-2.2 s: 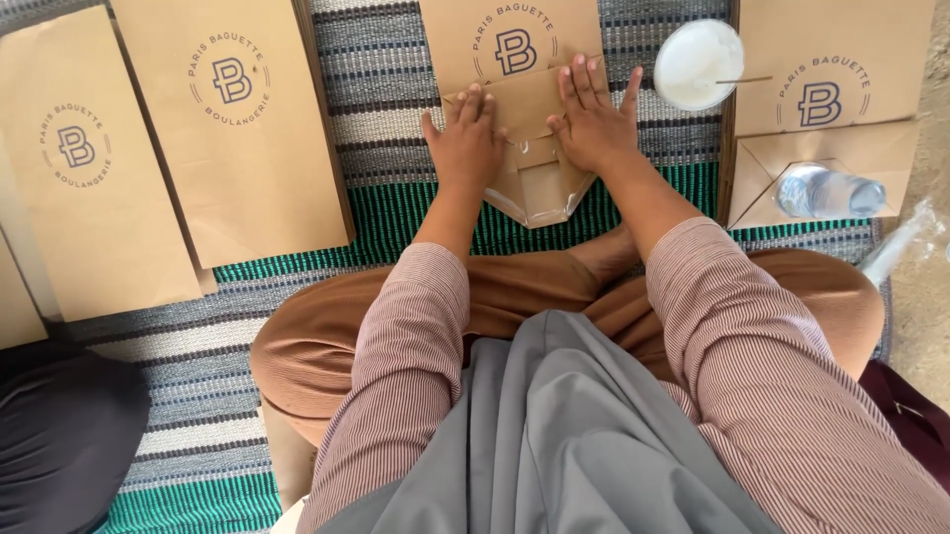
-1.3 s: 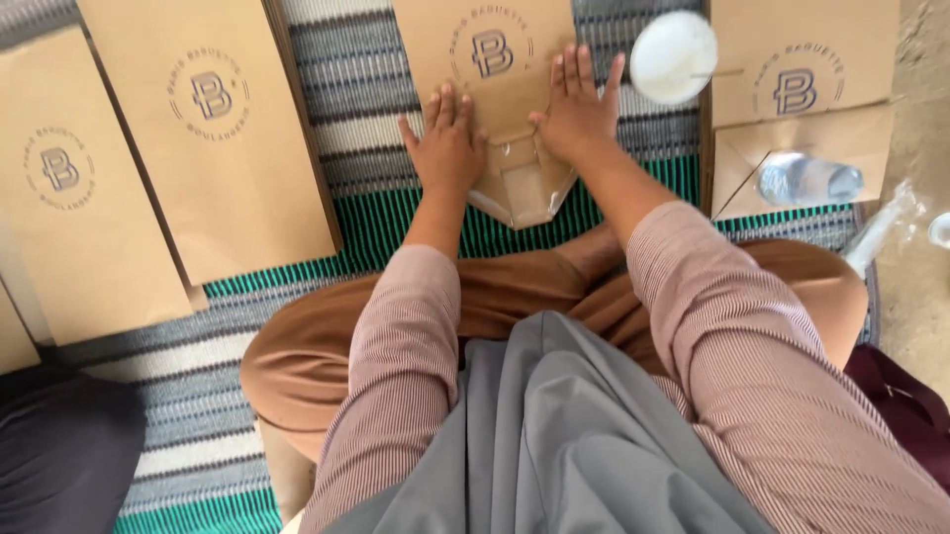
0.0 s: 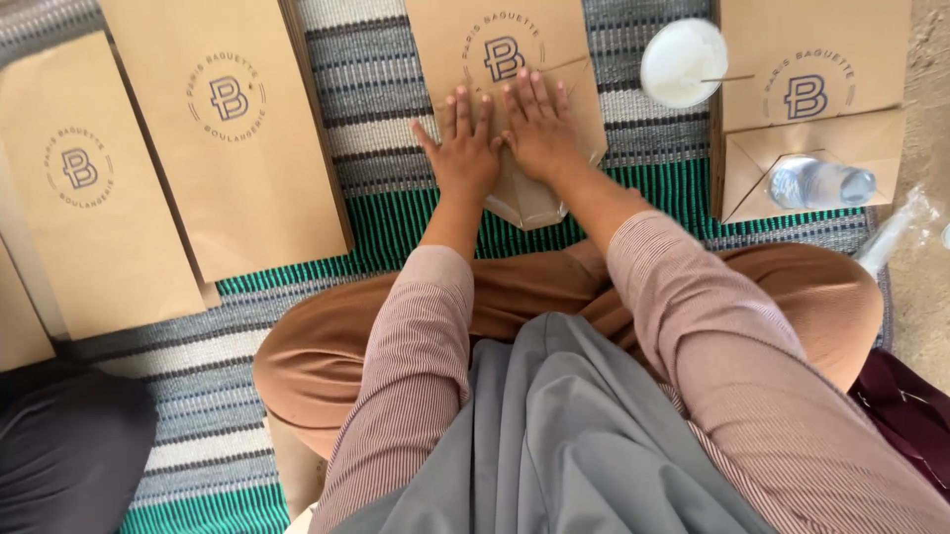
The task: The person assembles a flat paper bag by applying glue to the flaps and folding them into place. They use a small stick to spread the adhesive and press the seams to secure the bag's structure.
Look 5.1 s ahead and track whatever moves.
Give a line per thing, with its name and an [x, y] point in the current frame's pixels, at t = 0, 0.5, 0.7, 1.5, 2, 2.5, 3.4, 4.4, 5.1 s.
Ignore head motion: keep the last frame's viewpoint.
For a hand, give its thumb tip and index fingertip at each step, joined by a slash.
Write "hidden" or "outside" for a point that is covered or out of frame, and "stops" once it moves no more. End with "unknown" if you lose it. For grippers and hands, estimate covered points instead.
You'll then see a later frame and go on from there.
left hand: [505, 136]/[487, 99] [501, 139]/[486, 97] [502, 142]/[489, 101] [478, 192]/[483, 176] [483, 217]/[489, 185] [488, 203]/[491, 181] [483, 206]/[485, 191] [476, 173]/[494, 143] [506, 168]/[497, 139]
right hand: [502, 133]/[506, 87] [529, 117]/[537, 71] [546, 122]/[545, 79] [590, 204]/[574, 164] [587, 195]/[574, 166] [586, 188]/[574, 165] [588, 191]/[571, 169] [570, 144]/[578, 138] [568, 135]/[579, 143]

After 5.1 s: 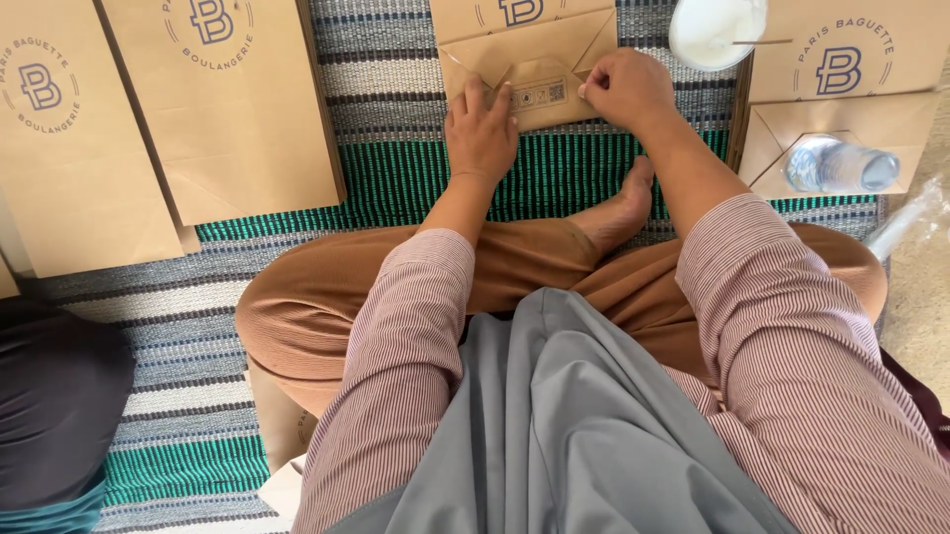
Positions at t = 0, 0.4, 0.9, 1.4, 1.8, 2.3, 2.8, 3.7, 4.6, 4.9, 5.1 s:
left hand: [511, 118]/[505, 84] [511, 119]/[504, 80] [505, 115]/[500, 80] [506, 115]/[499, 80] [508, 116]/[499, 78] [514, 120]/[491, 91] [510, 121]/[489, 87] [510, 129]/[519, 87] [543, 112]/[527, 82] [539, 112]/[558, 79] [543, 113]/[557, 77]
right hand: [581, 86]/[593, 97] [573, 78]/[589, 93] [576, 73]/[588, 89] [573, 76]/[584, 81] [551, 105]/[553, 73] [544, 113]/[562, 56] [523, 134]/[560, 55] [521, 124]/[557, 50] [585, 81]/[590, 82] [578, 80]/[563, 67] [571, 85]/[563, 66]

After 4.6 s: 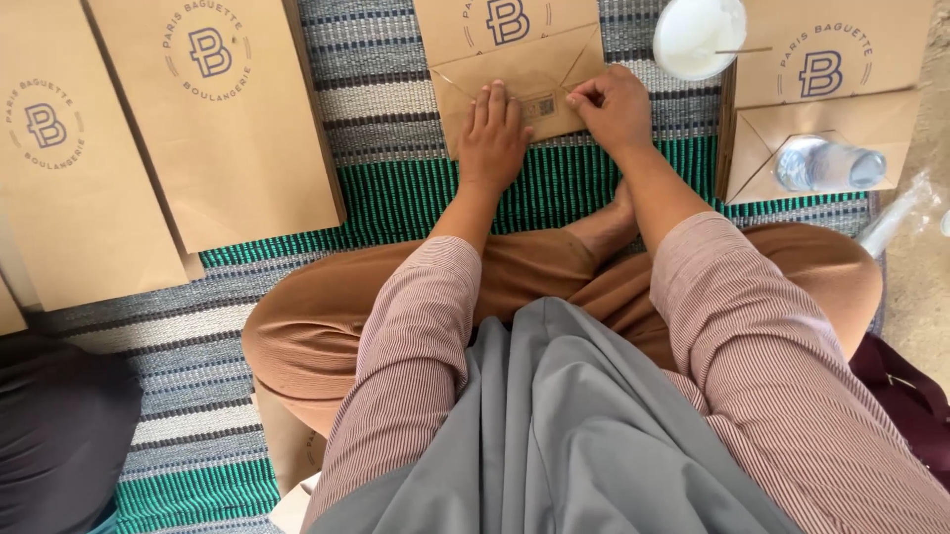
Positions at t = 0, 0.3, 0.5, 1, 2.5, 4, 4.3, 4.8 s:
brown Paris Baguette paper bag with glued bottom flaps: [512, 56] [514, 57] [512, 58] [511, 57] [513, 60] [527, 80] stops
left hand: [532, 129]/[515, 102] [527, 130]/[544, 97] [531, 131]/[543, 96] [535, 133]/[542, 94] [525, 147]/[506, 95] [491, 130]/[452, 74] [490, 129]/[444, 67] [479, 111]/[411, 67]
right hand: [570, 98]/[576, 99] [563, 98]/[548, 86] [557, 103]/[548, 85] [547, 113]/[541, 78] [535, 127]/[535, 68] [476, 138]/[467, 103] [464, 138]/[457, 91] [446, 122]/[438, 74]

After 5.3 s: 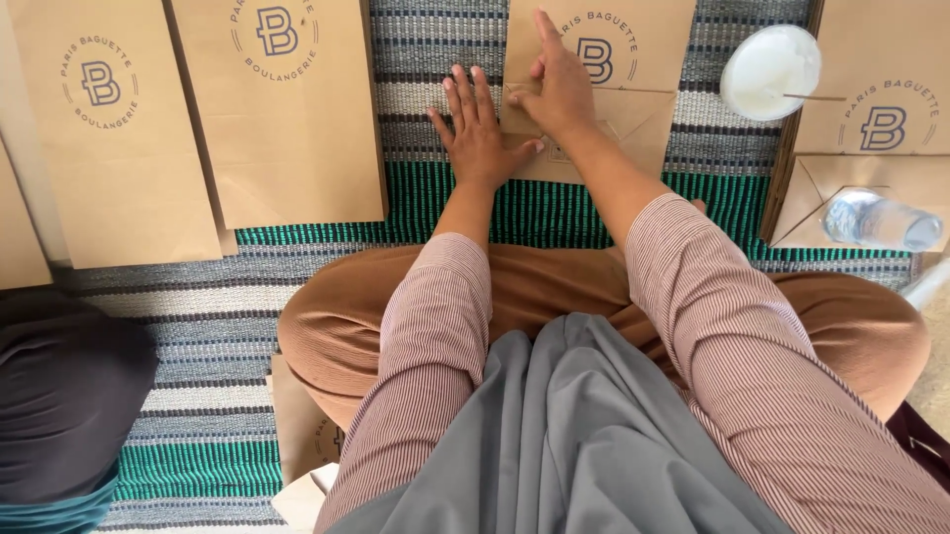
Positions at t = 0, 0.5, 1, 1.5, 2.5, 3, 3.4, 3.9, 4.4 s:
left hand: [544, 139]/[476, 71] [543, 143]/[477, 73] [537, 138]/[476, 73] [543, 142]/[484, 73] [538, 141]/[534, 94] [539, 132]/[533, 90] [556, 117]/[533, 96] [565, 110]/[538, 67] [568, 115]/[535, 66]
right hand: [510, 96]/[542, 10] [495, 79]/[536, 4] [518, 102]/[528, 48] [514, 59]/[552, 2] [548, 117]/[616, 50] [596, 79]/[643, 32] [600, 97]/[632, 54] [607, 101]/[644, 56] [598, 114]/[640, 66]

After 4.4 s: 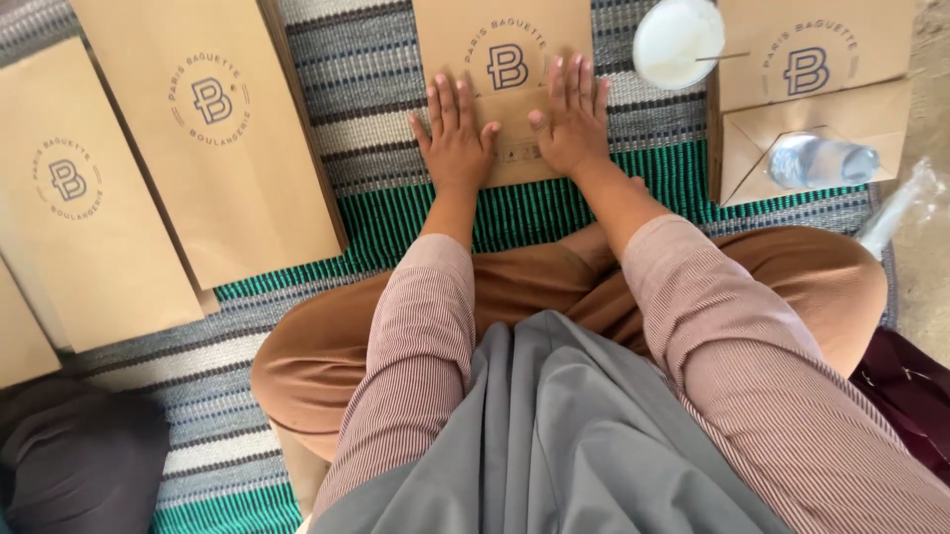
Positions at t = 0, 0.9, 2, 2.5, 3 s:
left hand: [499, 118]/[459, 78] [499, 117]/[456, 79] [496, 116]/[451, 79] [482, 138]/[444, 94] [485, 130]/[459, 91]
right hand: [525, 111]/[556, 57] [517, 124]/[545, 66] [521, 122]/[541, 67] [512, 134]/[531, 71] [487, 154]/[501, 79]

